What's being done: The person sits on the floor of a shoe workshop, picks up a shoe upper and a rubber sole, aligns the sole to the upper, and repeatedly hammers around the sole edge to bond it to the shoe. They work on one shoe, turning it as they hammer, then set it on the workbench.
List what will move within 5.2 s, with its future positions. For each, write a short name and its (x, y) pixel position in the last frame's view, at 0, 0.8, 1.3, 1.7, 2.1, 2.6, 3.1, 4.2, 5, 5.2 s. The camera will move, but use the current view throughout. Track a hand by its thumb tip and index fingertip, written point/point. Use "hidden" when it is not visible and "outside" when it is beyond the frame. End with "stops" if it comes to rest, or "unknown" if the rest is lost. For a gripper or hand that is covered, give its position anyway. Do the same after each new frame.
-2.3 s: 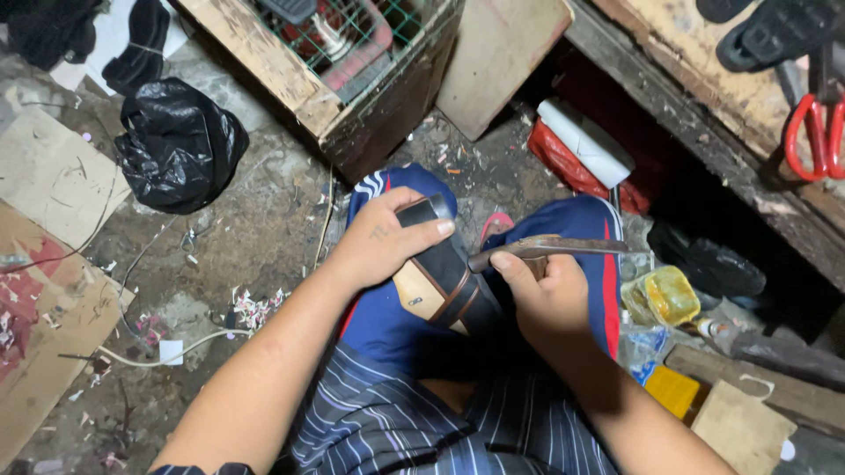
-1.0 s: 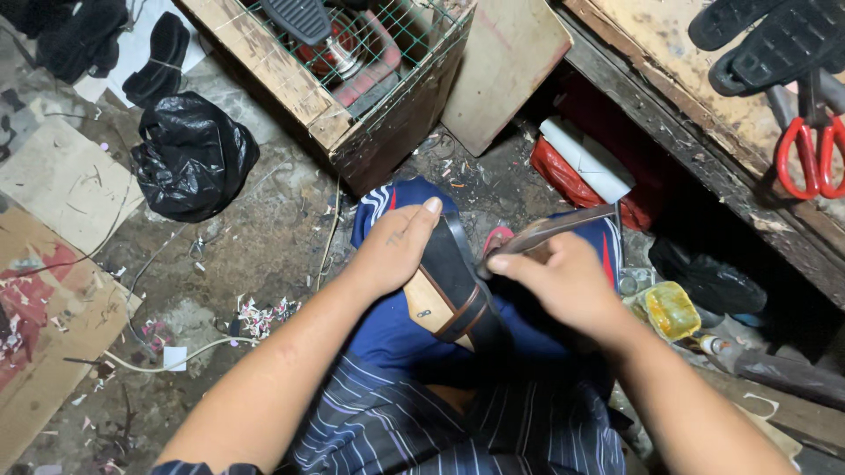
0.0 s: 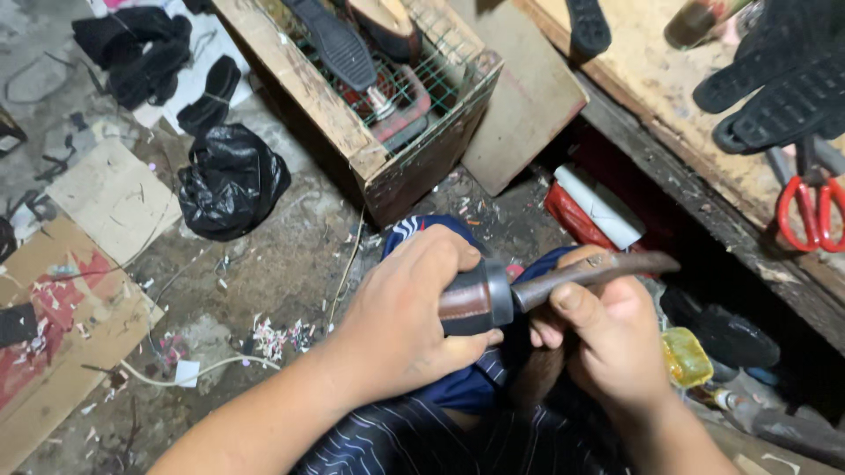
black loafer with brown strap and rubber sole: (473, 298) (444, 297) (425, 248) (435, 246) (437, 248) (443, 240) (433, 316) (445, 312) (452, 307) (452, 308)
cobbler's hammer with wooden handle: (581, 277) (555, 307) (523, 303) (524, 298) (519, 280) (535, 265) (534, 350) (523, 297) (512, 248) (501, 235)
left hand: (484, 338)/(461, 267) (445, 319)/(411, 278) (438, 283)/(405, 261) (444, 283)/(404, 258) (446, 287)/(408, 263) (454, 285)/(417, 252) (370, 222)/(419, 238) (410, 215)/(432, 225) (415, 217)/(439, 228) (418, 214)/(440, 226)
right hand: (566, 293)/(554, 291) (517, 331)/(531, 322) (489, 314)/(491, 321) (493, 298)/(497, 298) (489, 279)/(489, 293) (491, 299)/(491, 281) (505, 367)/(506, 342) (474, 322)/(487, 314) (465, 265)/(484, 264) (455, 245)/(475, 244)

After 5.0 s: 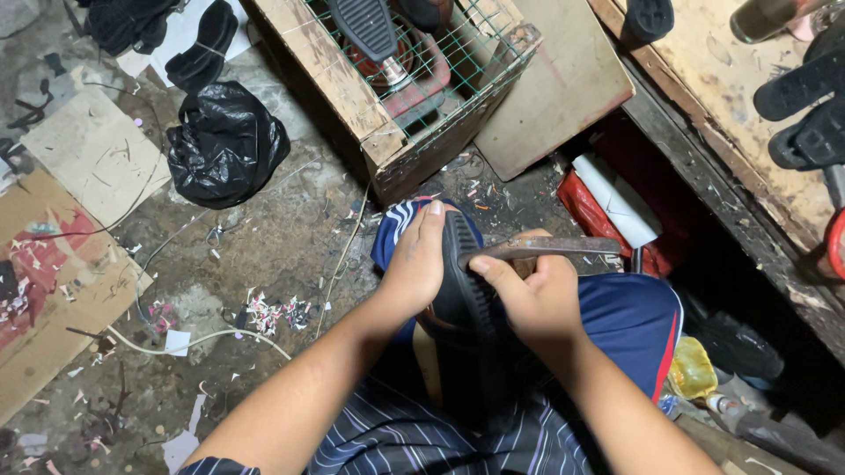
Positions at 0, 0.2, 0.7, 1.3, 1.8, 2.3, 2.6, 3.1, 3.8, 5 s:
black loafer with brown strap and rubber sole: (462, 306) (463, 308) (489, 312) (553, 321) (560, 351) (534, 347) (533, 326) (536, 323) (532, 322) (510, 319)
cobbler's hammer with wooden handle: (535, 251) (525, 237) (581, 279) (680, 374) (690, 362) (662, 362) (677, 354) (645, 318) (636, 320) (547, 248)
left hand: (430, 207)/(454, 219) (434, 205)/(454, 217) (526, 354)/(485, 243) (560, 357)/(576, 272) (554, 362)/(576, 298) (544, 388)/(553, 311) (552, 376)/(563, 317) (558, 369)/(571, 335) (543, 372)/(555, 292) (487, 338)/(475, 252)
right hand: (482, 266)/(502, 265) (473, 244)/(495, 243) (555, 283)/(552, 284) (613, 358)/(636, 351) (615, 365)/(639, 354) (600, 385)/(620, 377) (625, 357)/(631, 360) (594, 344)/(613, 343) (583, 346)/(595, 342) (514, 300)/(528, 291)

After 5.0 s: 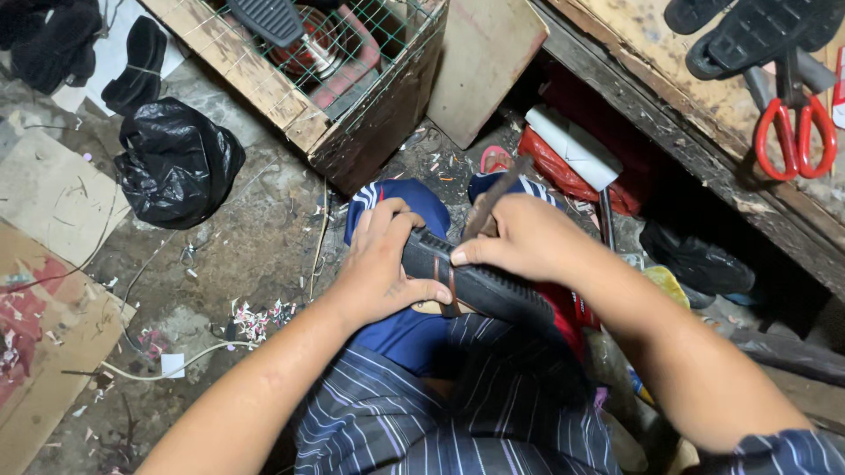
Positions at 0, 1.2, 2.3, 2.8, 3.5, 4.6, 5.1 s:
black loafer with brown strap and rubber sole: (465, 280) (480, 230) (485, 235) (498, 237) (508, 240) (476, 228) (483, 227)
cobbler's hammer with wooden handle: (488, 205) (582, 288) (661, 318) (829, 462) outside (527, 235) (546, 295)
left hand: (446, 302)/(420, 221) (440, 268)/(449, 202) (447, 233)/(456, 204) (482, 239)/(526, 198) (483, 243)/(529, 201) (425, 212)/(416, 191) (428, 214)/(409, 185)
right hand: (464, 260)/(480, 250) (531, 337)/(533, 318) (583, 339)/(584, 313) (609, 350)/(613, 347) (647, 327)/(647, 334) (542, 308)/(551, 305) (522, 311)/(537, 303)

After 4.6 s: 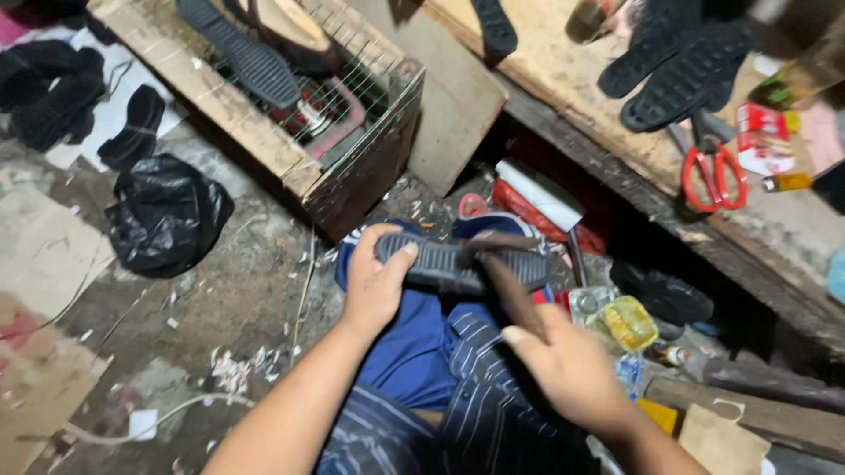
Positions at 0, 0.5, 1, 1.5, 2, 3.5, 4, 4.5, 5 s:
black loafer with brown strap and rubber sole: (456, 265) (462, 264) (457, 267) (455, 264) (454, 264) (402, 323) (402, 316) (398, 311) (401, 323)
cobbler's hammer with wooden handle: (502, 270) (523, 323) (485, 274) (480, 258) (601, 288) (484, 279) (479, 279) (469, 246) (487, 307)
left hand: (409, 252)/(400, 233) (411, 253)/(394, 228) (420, 278)/(411, 237) (419, 292)/(412, 241) (411, 298)/(409, 241) (393, 253)/(398, 244) (397, 261)/(399, 246) (402, 282)/(409, 246) (393, 281)/(416, 249)
right hand: (520, 338)/(528, 335) (501, 339)/(515, 332) (494, 335)/(508, 326) (486, 330)/(492, 329) (536, 342)/(534, 323) (453, 301)/(457, 307) (438, 313)/(456, 312) (438, 257)/(448, 265) (440, 315)/(474, 312)

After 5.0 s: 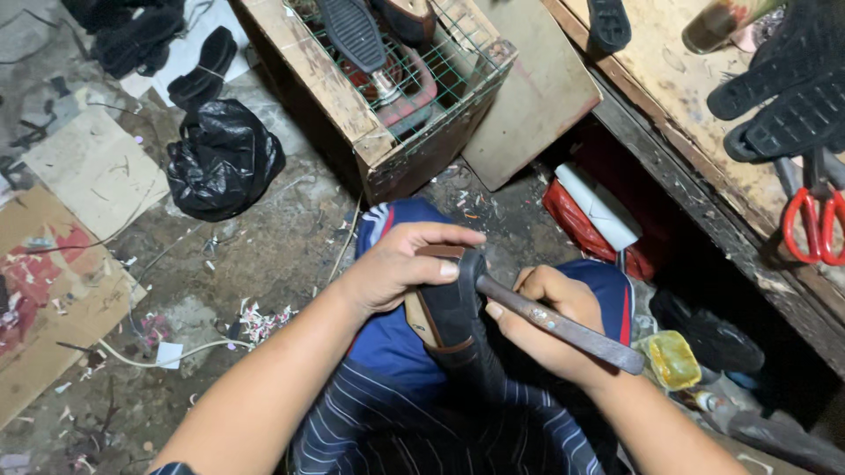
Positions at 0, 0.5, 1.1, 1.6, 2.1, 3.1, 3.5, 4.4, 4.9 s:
black loafer with brown strap and rubber sole: (456, 317) (467, 318) (477, 317) (473, 307) (507, 312) (553, 247) (565, 246) (449, 314) (451, 297)
cobbler's hammer with wooden handle: (548, 319) (554, 316) (557, 320) (558, 252) (596, 386) (590, 395) (600, 342) (568, 370) (533, 314)
left hand: (456, 273)/(483, 244) (480, 244)/(486, 271) (485, 240)/(497, 263) (480, 238)/(490, 248) (473, 251)/(515, 279) (543, 242)/(537, 221) (551, 259)/(543, 230) (414, 212)/(453, 234) (425, 206)/(451, 226)
right hand: (495, 317)/(533, 321) (509, 308)/(537, 294) (509, 305)/(532, 310) (503, 266)/(541, 261) (528, 378)/(570, 376) (540, 350)/(571, 370) (544, 351)/(561, 352) (505, 371)/(508, 361) (474, 323)/(495, 325)

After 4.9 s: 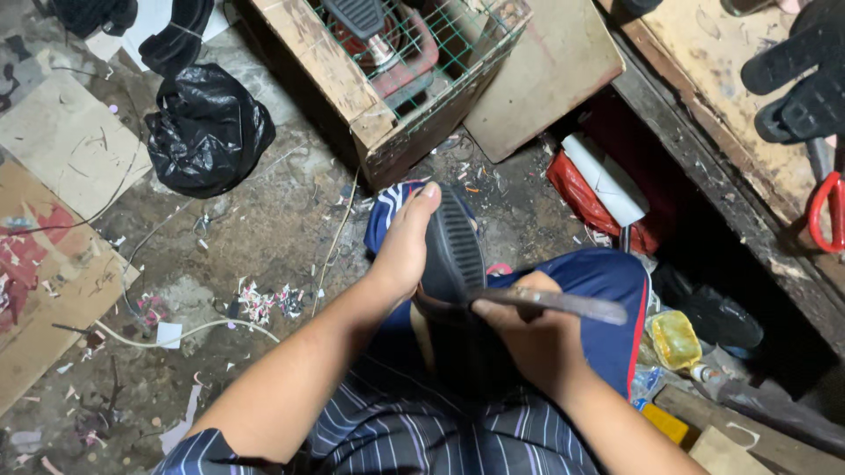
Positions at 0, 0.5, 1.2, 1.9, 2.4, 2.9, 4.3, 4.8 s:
black loafer with brown strap and rubber sole: (456, 284) (462, 300) (517, 310) (540, 273) (532, 270) (526, 258) (441, 292) (438, 302)
cobbler's hammer with wooden handle: (541, 301) (525, 217) (674, 322) (635, 308) (629, 305) (545, 290) (523, 329) (540, 387)
left hand: (428, 187)/(455, 208) (436, 191)/(464, 203) (552, 305)/(546, 256) (514, 271)/(541, 231) (490, 299)/(521, 233) (478, 287)/(493, 229) (453, 201)/(442, 230) (459, 218)/(450, 235)
right hand: (480, 310)/(501, 311) (464, 241)/(482, 240) (607, 324)/(615, 310) (622, 338)/(635, 327) (604, 353)/(619, 335) (553, 341)/(570, 330) (494, 329)/(508, 313) (514, 373)/(523, 368)

